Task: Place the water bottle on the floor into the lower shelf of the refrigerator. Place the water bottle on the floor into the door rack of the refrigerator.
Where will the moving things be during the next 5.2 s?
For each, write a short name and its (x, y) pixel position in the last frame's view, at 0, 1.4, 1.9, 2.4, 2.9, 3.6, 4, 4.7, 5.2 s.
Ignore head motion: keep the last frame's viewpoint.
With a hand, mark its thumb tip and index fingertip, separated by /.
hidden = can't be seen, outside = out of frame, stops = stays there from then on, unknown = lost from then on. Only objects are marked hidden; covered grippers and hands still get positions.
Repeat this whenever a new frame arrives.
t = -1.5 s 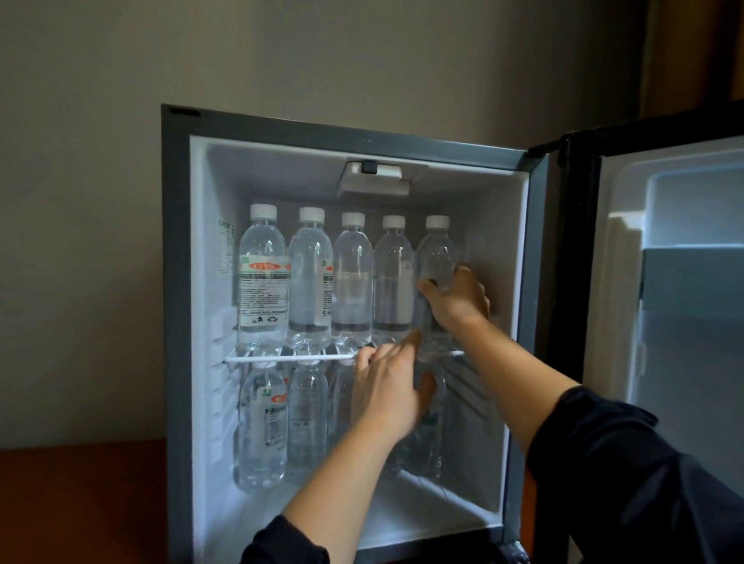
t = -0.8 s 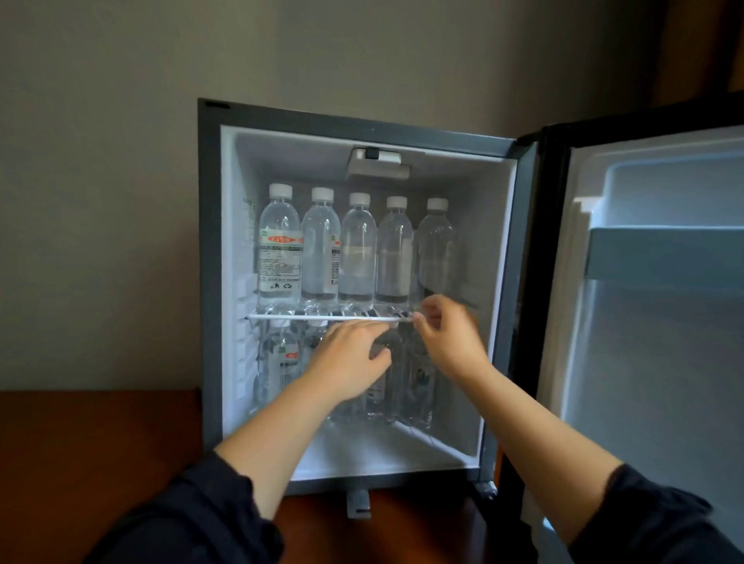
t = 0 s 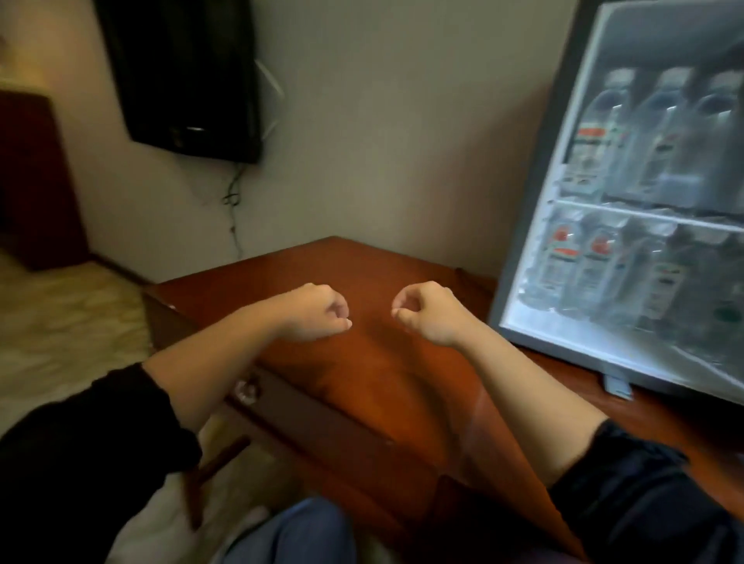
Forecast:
clear water bottle with white cap: hidden outside outside (62, 544) (102, 431) (365, 308) (639, 306) outside outside
left hand: (354, 321)/(349, 321) outside outside (61, 542)/(60, 533) (111, 397)/(109, 395) (365, 333)/(369, 280) (663, 330)/(648, 268) outside outside
right hand: (392, 313)/(391, 318) outside outside (89, 547)/(100, 517) (79, 451)/(89, 402) (351, 291)/(367, 257) (623, 274)/(652, 238) outside outside

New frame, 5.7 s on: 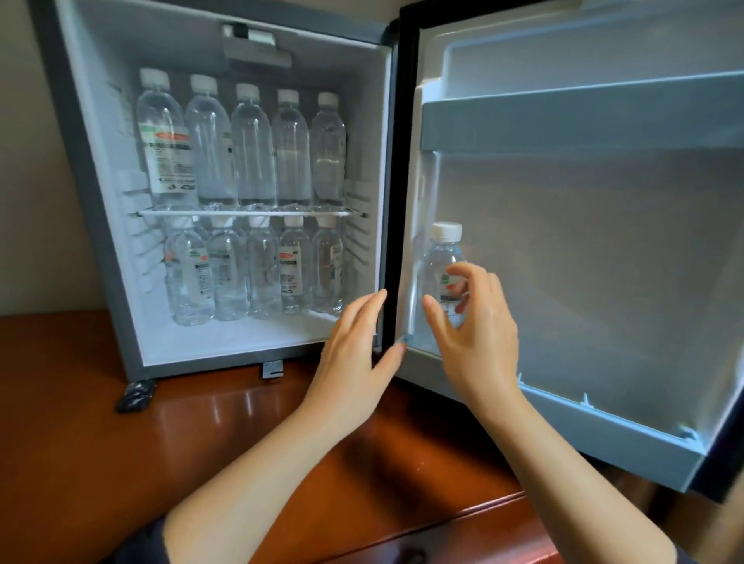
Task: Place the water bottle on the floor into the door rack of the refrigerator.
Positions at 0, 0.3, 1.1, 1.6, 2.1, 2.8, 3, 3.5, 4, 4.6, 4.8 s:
left hand: (403, 337)/(389, 282) (299, 381)/(305, 353) unknown
right hand: (427, 295)/(445, 267) (311, 340)/(314, 341) unknown

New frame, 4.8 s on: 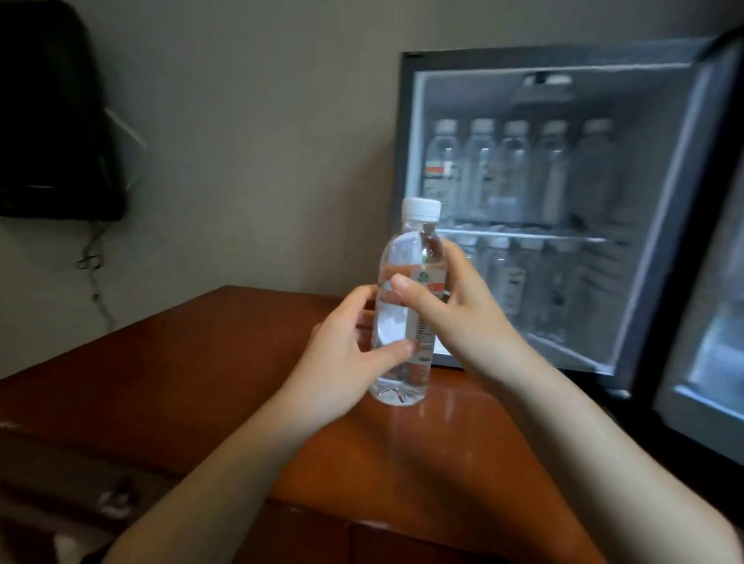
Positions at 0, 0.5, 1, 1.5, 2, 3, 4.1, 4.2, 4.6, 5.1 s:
clear water bottle with white cap: (409, 302) (740, 312) outside outside outside stops
left hand: (419, 346)/(410, 300) outside outside outside outside outside outside outside outside outside
right hand: (392, 281)/(403, 245) outside outside outside outside (104, 555)/(82, 540) outside outside outside outside

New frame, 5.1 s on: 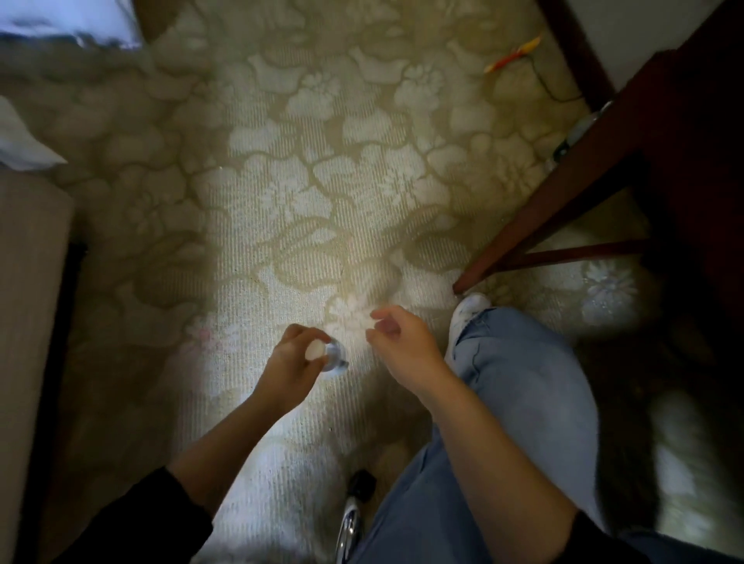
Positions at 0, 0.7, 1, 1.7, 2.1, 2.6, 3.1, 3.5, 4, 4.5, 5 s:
clear water bottle with white cap: (329, 355) outside hidden hidden hidden hidden hidden hidden hidden hidden hidden

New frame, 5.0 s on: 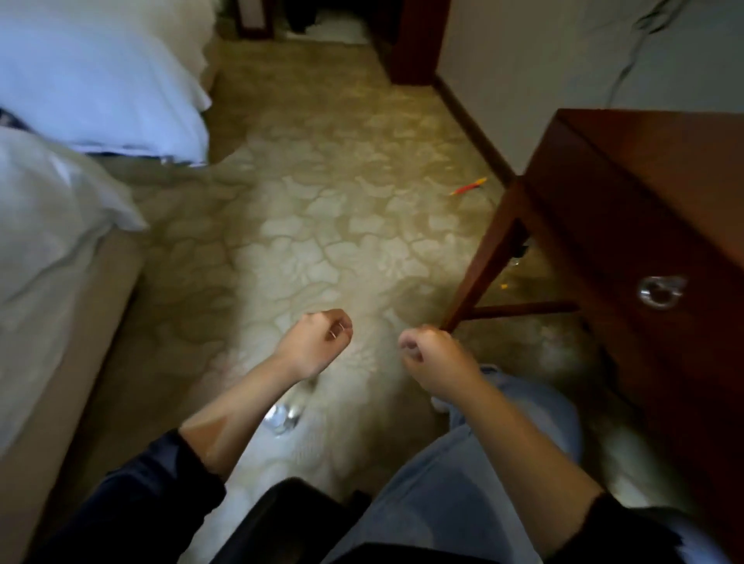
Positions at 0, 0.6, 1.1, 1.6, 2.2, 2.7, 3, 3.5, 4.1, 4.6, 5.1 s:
clear water bottle with white cap: (279, 417) (279, 417) (280, 409) (306, 394) (448, 317) outside hidden hidden hidden hidden hidden
left hand: (347, 330)/(351, 332) (264, 400)/(248, 395) (277, 413)/(264, 405) (305, 394)/(299, 383) (460, 298)/(455, 290) outside outside unknown
right hand: (400, 346)/(398, 344) (347, 380)/(347, 385) (337, 370)/(336, 374) (364, 367)/(362, 371) (431, 337)/(463, 295) outside unknown

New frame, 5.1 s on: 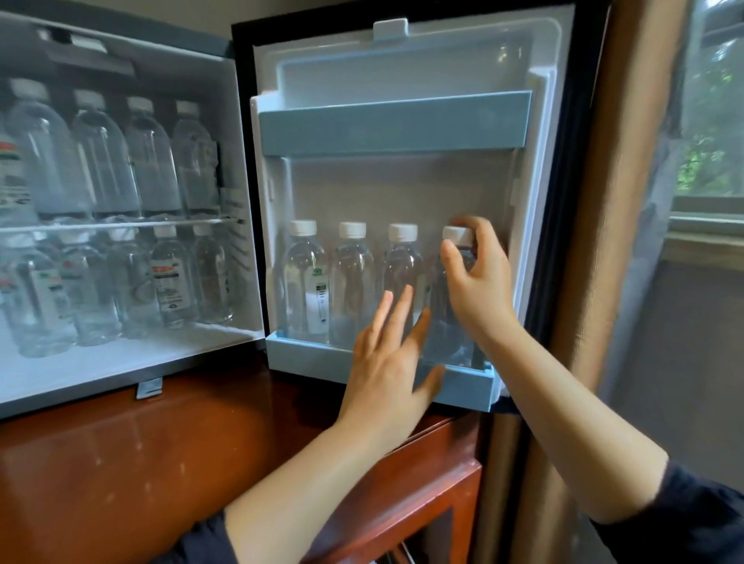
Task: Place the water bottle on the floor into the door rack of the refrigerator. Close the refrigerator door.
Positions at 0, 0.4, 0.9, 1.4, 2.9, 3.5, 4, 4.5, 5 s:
clear water bottle with white cap: (453, 299) (439, 294) (439, 294) (439, 294) (439, 294) (439, 294) hidden hidden hidden
mini refrigerator door: (398, 209) (398, 209) (398, 209) (398, 209) (396, 164) (340, 165) (189, 171) (20, 135) (38, 144)
left hand: (447, 360)/(433, 297) (366, 345)/(368, 320) (119, 376)/(132, 384) (42, 291)/(49, 304) (301, 11)/(307, 37) outside outside outside outside
right hand: (448, 239)/(447, 223) (384, 259)/(372, 246) (177, 336)/(172, 341) (90, 275)/(91, 281) (328, 8)/(362, 35) outside outside outside outside

